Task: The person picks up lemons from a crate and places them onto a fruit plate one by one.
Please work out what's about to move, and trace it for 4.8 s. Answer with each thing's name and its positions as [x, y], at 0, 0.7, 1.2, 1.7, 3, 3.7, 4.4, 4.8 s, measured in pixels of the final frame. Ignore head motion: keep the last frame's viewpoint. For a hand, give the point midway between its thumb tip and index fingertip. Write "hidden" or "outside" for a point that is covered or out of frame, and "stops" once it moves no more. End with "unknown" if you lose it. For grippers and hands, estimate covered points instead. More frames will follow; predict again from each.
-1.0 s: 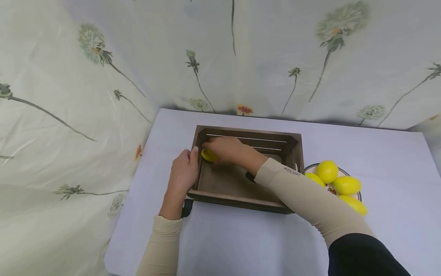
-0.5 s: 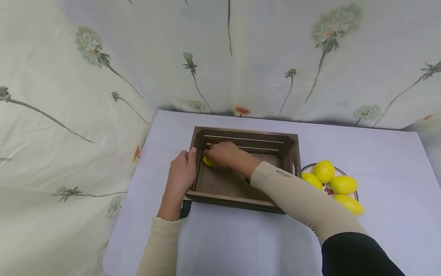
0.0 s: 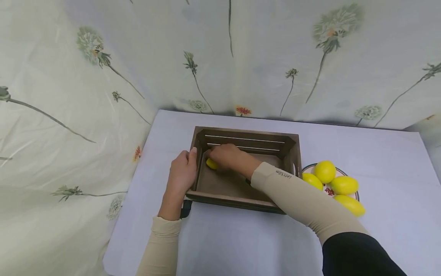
yellow lemon: [214, 163] [213, 163] [208, 162] [207, 163] [226, 176] [263, 182] [311, 198] [329, 204]
right hand: [222, 162] [221, 162] [218, 162] [217, 162] [235, 176] [271, 184] [312, 197] [333, 206]

